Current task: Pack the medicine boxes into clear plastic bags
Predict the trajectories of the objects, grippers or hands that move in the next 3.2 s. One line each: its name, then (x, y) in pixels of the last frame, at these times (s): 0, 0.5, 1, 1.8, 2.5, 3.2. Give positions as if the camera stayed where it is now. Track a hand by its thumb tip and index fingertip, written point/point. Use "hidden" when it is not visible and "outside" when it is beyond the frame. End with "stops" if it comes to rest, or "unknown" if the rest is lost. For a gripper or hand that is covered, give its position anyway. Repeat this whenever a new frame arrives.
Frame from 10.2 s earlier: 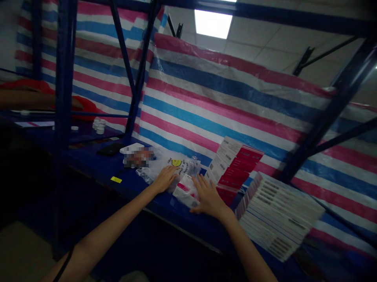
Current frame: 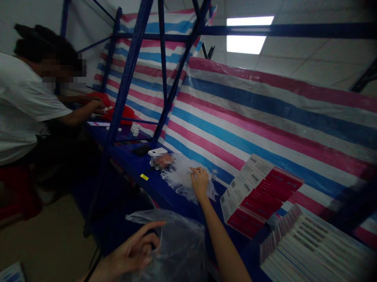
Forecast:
clear plastic bag: (172, 244) hidden hidden (205, 219) (182, 194) (200, 207)
right hand: (194, 173)/(191, 168) (188, 185)/(187, 179) (198, 186)/(201, 175) (229, 208)/(231, 193) (255, 265)/(252, 230) (227, 227)/(217, 215)

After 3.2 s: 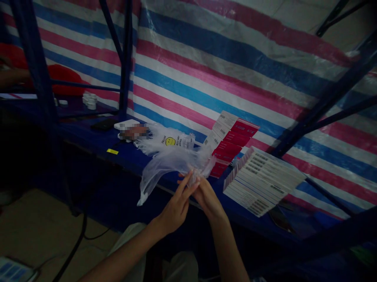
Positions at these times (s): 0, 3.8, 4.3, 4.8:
clear plastic bag: (172, 165) (187, 180) (187, 176) hidden
right hand: (196, 174)/(189, 168) (199, 176)/(194, 163) (198, 177)/(192, 165) (268, 159)/(261, 136)

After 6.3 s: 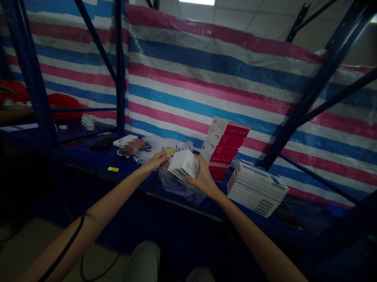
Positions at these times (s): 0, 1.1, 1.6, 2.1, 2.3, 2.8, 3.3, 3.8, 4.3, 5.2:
clear plastic bag: (181, 186) (184, 184) (186, 183) (189, 186) (190, 184) (191, 178) (187, 177) (189, 177) (183, 175) (183, 177)
small stack of white medicine boxes: (184, 166) (185, 177) (185, 177) (190, 178) (188, 179) (187, 176) (185, 176) (185, 177) (182, 177) (182, 178)
left hand: (172, 157)/(172, 161) (173, 153)/(172, 160) (178, 152)/(181, 149) (186, 178)/(187, 168) (184, 180)/(186, 171) (177, 155)/(180, 154) (173, 146)/(171, 150) (177, 142)/(177, 143) (188, 148)/(189, 149) (184, 152)/(185, 152)
right hand: (187, 179)/(194, 155) (203, 183)/(201, 174) (208, 188)/(206, 174) (205, 187)/(204, 186) (213, 179)/(213, 180) (221, 168)/(221, 165) (208, 179)/(205, 172) (207, 159)/(206, 165) (180, 155)/(182, 144) (188, 153)/(185, 152)

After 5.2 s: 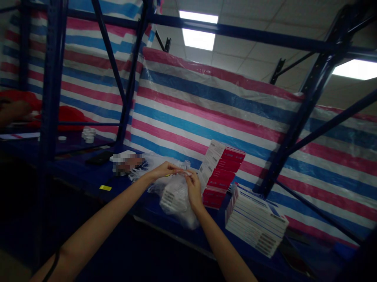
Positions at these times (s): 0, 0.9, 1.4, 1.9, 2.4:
left hand: (182, 173)/(183, 173) (181, 181)/(180, 182) (183, 182)/(184, 184) (166, 176)/(168, 178) (167, 172)/(170, 169)
right hand: (187, 174)/(183, 174) (185, 182)/(179, 183) (185, 183)/(182, 181) (193, 198)/(186, 197) (174, 205)/(177, 172)

